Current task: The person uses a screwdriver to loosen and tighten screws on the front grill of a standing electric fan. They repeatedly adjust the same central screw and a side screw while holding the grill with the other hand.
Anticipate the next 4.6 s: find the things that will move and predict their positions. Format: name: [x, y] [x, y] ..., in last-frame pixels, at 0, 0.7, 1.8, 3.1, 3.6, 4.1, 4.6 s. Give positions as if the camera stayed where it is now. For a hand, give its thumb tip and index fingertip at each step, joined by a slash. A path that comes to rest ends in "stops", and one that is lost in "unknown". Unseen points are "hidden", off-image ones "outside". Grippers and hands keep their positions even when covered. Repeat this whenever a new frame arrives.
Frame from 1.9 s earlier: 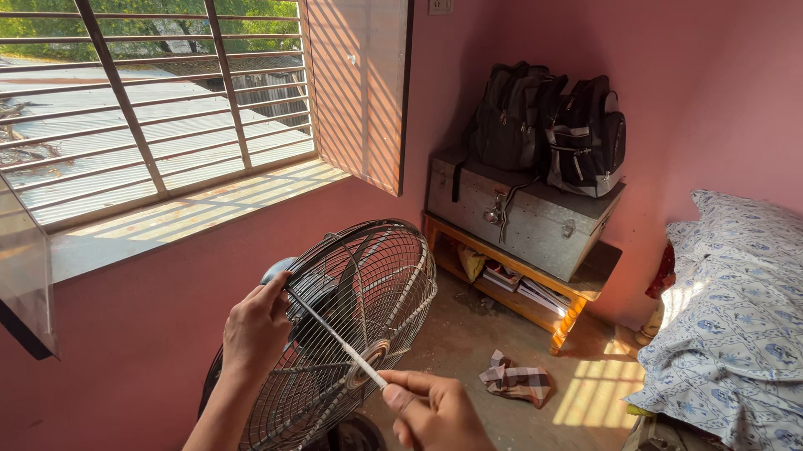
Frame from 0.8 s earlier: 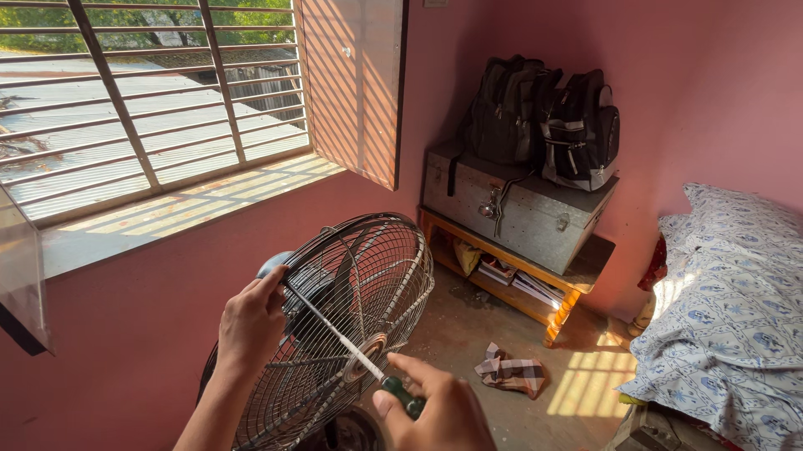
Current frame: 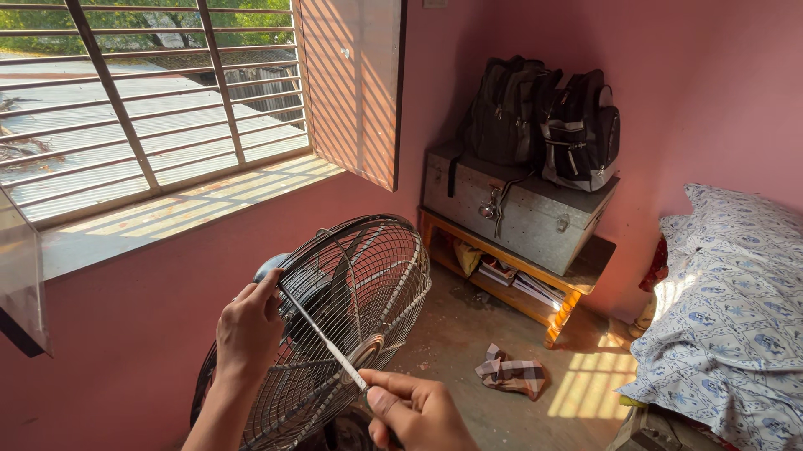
green-handled screwdriver: [353, 373] [361, 372] [360, 374] [348, 357] [360, 361] [362, 364] [345, 368]
right hand: [375, 394]/[361, 380] [386, 401]/[380, 382] [383, 407]/[384, 381] [361, 390]/[355, 348] [377, 399]/[364, 363] [396, 377]/[365, 376] [360, 405]/[351, 377]

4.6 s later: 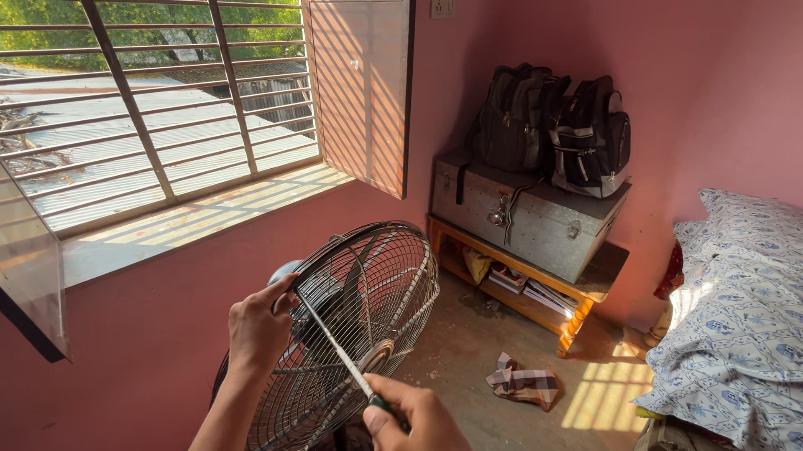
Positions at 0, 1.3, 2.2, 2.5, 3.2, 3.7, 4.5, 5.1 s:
green-handled screwdriver: [358, 376] [368, 373] [375, 374] [376, 375] [374, 379] [372, 373] [372, 364] [382, 361]
left hand: [285, 297]/[293, 276] [285, 297]/[281, 287] [293, 293]/[283, 296] [290, 299]/[287, 300] [288, 297]/[279, 297] stops
right hand: [372, 413]/[363, 385] [390, 398]/[377, 391] [398, 404]/[392, 391] [406, 399]/[385, 386] [403, 401]/[396, 387] [403, 392]/[383, 377] [387, 392]/[387, 362] [392, 372]/[397, 375]

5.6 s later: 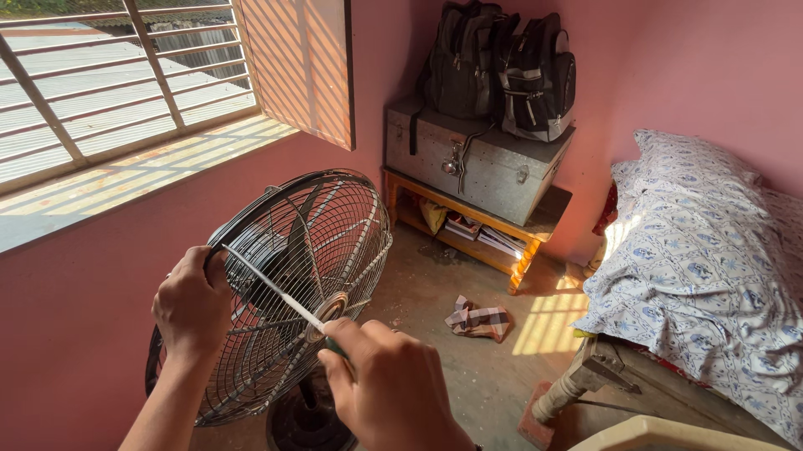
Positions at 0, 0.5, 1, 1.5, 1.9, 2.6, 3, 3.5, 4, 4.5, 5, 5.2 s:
green-handled screwdriver: [310, 317] [324, 314] [313, 329] [295, 335] [317, 322] [321, 319] [321, 321] [324, 320] [320, 317] [332, 320] [323, 316] [313, 310]
right hand: [328, 361]/[332, 336] [352, 320]/[352, 330] [338, 336]/[350, 372] [311, 348]/[334, 348] [341, 335]/[346, 360] [349, 332]/[351, 353] [349, 334]/[349, 359] [350, 332]/[348, 362] [342, 356]/[352, 321] [370, 326]/[370, 338] [334, 329]/[330, 302] [364, 365]/[336, 314]

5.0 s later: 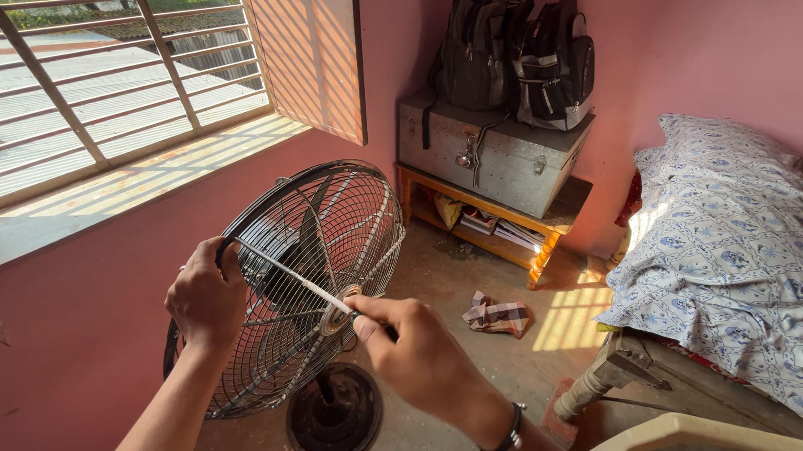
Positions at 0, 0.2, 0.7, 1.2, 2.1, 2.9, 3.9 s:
green-handled screwdriver: [336, 302] [327, 298] [344, 302] [314, 307] [341, 302] [350, 286] [346, 291]
right hand: [347, 315]/[343, 289] [378, 352]/[349, 302] [373, 311]/[368, 324] [350, 355]/[336, 316] [365, 317]/[352, 318] [390, 296]/[382, 300] [376, 297]/[367, 308]

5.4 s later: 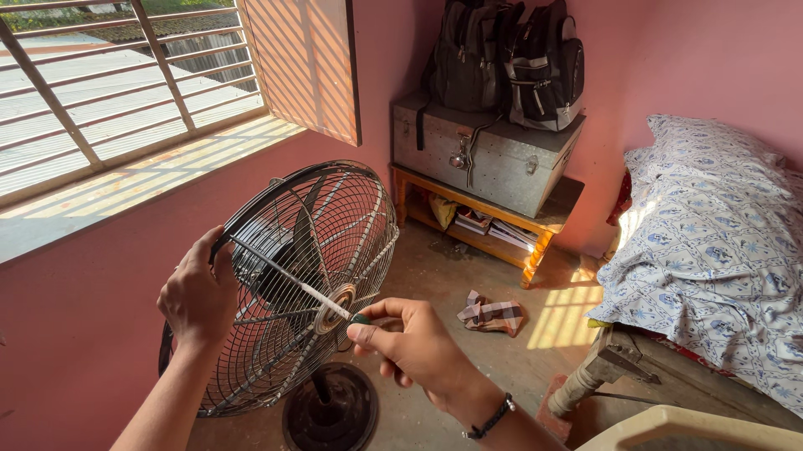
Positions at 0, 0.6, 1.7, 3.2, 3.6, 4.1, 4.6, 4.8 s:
green-handled screwdriver: [334, 306] [317, 296] [333, 287] [316, 299] [332, 303] [330, 299] stops
right hand: [354, 330]/[356, 328] [356, 332]/[342, 292] [353, 303]/[345, 294] [343, 339]/[342, 302] [353, 315]/[349, 327] [355, 313]/[348, 324] [340, 322]/[357, 282] [351, 299]/[373, 335]

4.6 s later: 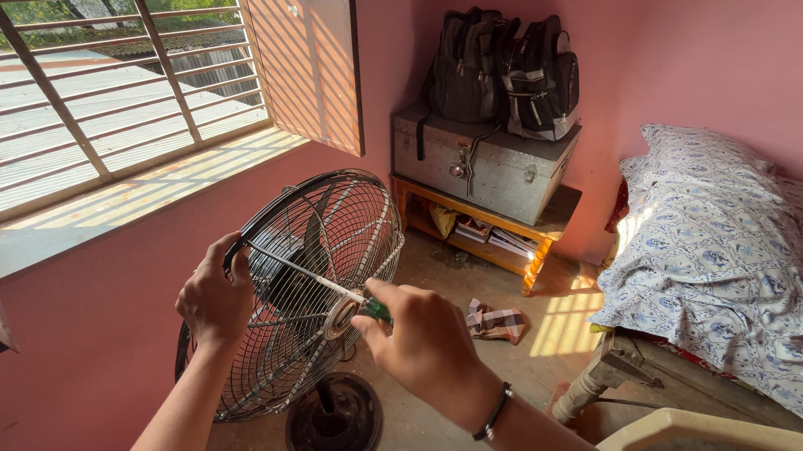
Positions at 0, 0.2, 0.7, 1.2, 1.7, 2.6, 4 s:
right hand: [356, 322]/[371, 284] [365, 301]/[385, 336] [354, 316]/[361, 292] [366, 324]/[367, 313] [378, 312]/[372, 312] [379, 326]/[365, 317] [366, 305]/[368, 321]

